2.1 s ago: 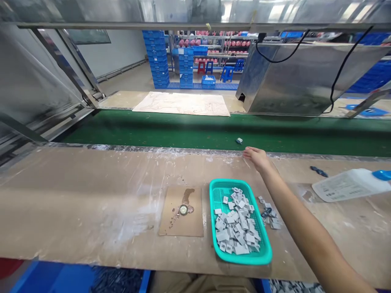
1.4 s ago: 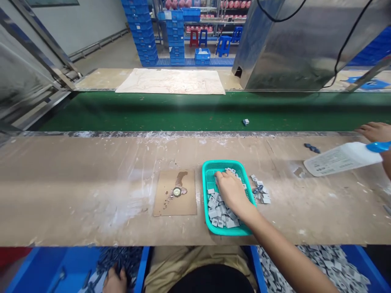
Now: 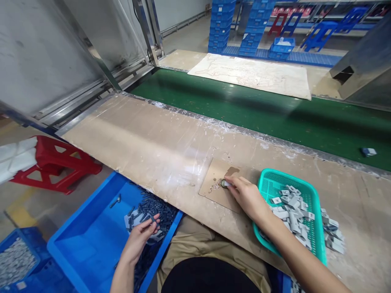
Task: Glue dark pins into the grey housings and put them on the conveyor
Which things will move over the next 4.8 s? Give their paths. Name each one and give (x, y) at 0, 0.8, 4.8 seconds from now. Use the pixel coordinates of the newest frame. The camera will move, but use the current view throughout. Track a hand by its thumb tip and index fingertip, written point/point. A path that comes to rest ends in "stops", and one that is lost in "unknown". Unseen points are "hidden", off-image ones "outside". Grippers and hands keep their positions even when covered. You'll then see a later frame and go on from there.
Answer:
grey plastic housing: (225, 184) (239, 203) outside
dark pin: (154, 221) (225, 198) hidden
left hand: (158, 223)/(159, 216) (234, 204)/(227, 192) unknown
right hand: (231, 186)/(224, 181) (240, 209)/(240, 200) (309, 184)/(290, 175)

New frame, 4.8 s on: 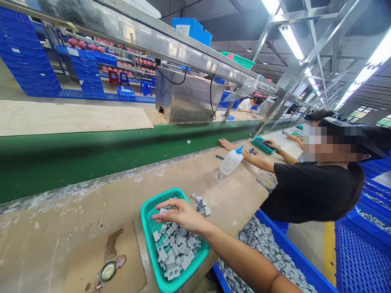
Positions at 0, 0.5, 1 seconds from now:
grey plastic housing: (163, 212) (138, 227) (118, 249)
right hand: (160, 215)/(156, 210) (134, 236)/(133, 226) (119, 252)/(117, 249)

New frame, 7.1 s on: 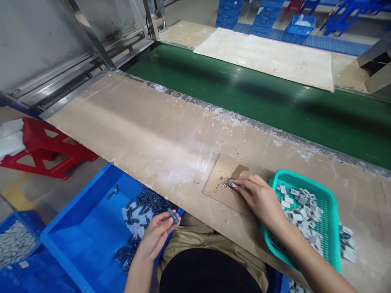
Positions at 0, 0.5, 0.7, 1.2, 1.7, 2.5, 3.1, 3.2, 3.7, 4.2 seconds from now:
grey plastic housing: (232, 184) (253, 208) (258, 214) (289, 162) outside outside outside hidden hidden hidden
dark pin: (173, 216) (238, 214) (255, 222) (289, 161) outside outside outside hidden hidden hidden
grey plastic housing: hidden hidden hidden hidden hidden (275, 189) (281, 228) (262, 237) (253, 193) (230, 190)
dark pin: hidden hidden hidden hidden hidden hidden (187, 230) (240, 264) (229, 252) (207, 247)
left hand: (175, 219)/(175, 213) (239, 205)/(235, 197) (249, 209)/(241, 198) (215, 187)/(212, 176) (154, 223)/(150, 216) (156, 220)/(152, 222) (194, 223)/(189, 216) (234, 232)/(227, 218) (229, 213)/(224, 203) (219, 210)/(217, 199)
right hand: (237, 186)/(232, 184) (253, 204)/(248, 194) (253, 209)/(249, 200) (279, 162)/(280, 158) (327, 164)/(323, 160) (275, 188)/(269, 183) (281, 213)/(276, 203) (262, 219)/(259, 209) (250, 191)/(247, 184) (236, 187)/(229, 183)

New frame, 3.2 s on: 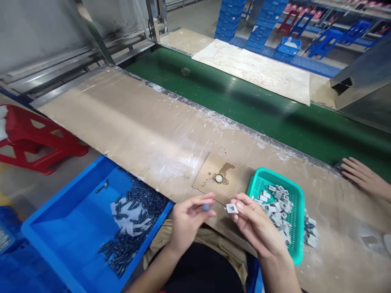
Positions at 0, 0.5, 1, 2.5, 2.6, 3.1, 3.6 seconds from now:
grey plastic housing: (232, 208) (231, 181) (214, 180) (304, 148) stops
dark pin: (206, 208) (200, 203) (185, 200) (307, 154) (332, 160) stops
left hand: (214, 215)/(210, 205) (211, 201)/(209, 194) (203, 198)/(203, 191) (147, 214)/(145, 210) (148, 224)/(147, 219) (151, 217)/(148, 214) (152, 216)/(148, 214)
right hand: (237, 204)/(236, 197) (231, 183)/(229, 178) (221, 181)/(216, 179) (300, 156)/(298, 154) (287, 174)/(285, 171) (266, 192)/(261, 191) (270, 195)/(264, 191)

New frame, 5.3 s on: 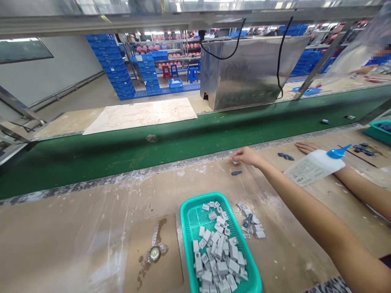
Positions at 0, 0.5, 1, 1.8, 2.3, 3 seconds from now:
grey plastic housing: (235, 161) (262, 186) (346, 244) (372, 248) outside hidden
dark pin: (236, 173) (236, 173) (237, 180) (273, 195) (299, 230) (308, 241)
right hand: (230, 158)/(232, 159) (260, 182)/(253, 182) (315, 232)/(294, 215) (329, 237)/(317, 221) (332, 271)/(380, 279) (342, 285)/outside

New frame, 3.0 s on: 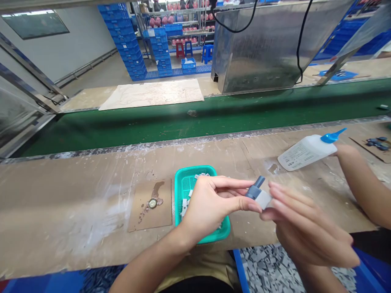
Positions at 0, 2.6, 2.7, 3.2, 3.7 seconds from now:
grey plastic housing: (263, 199) (239, 124) (239, 124) hidden hidden
dark pin: (255, 188) (237, 127) (237, 127) hidden hidden
right hand: (267, 212)/(281, 203) (249, 126)/(231, 126) (247, 137)/(215, 133) (211, 166)/(169, 164) (182, 182)/(170, 179)

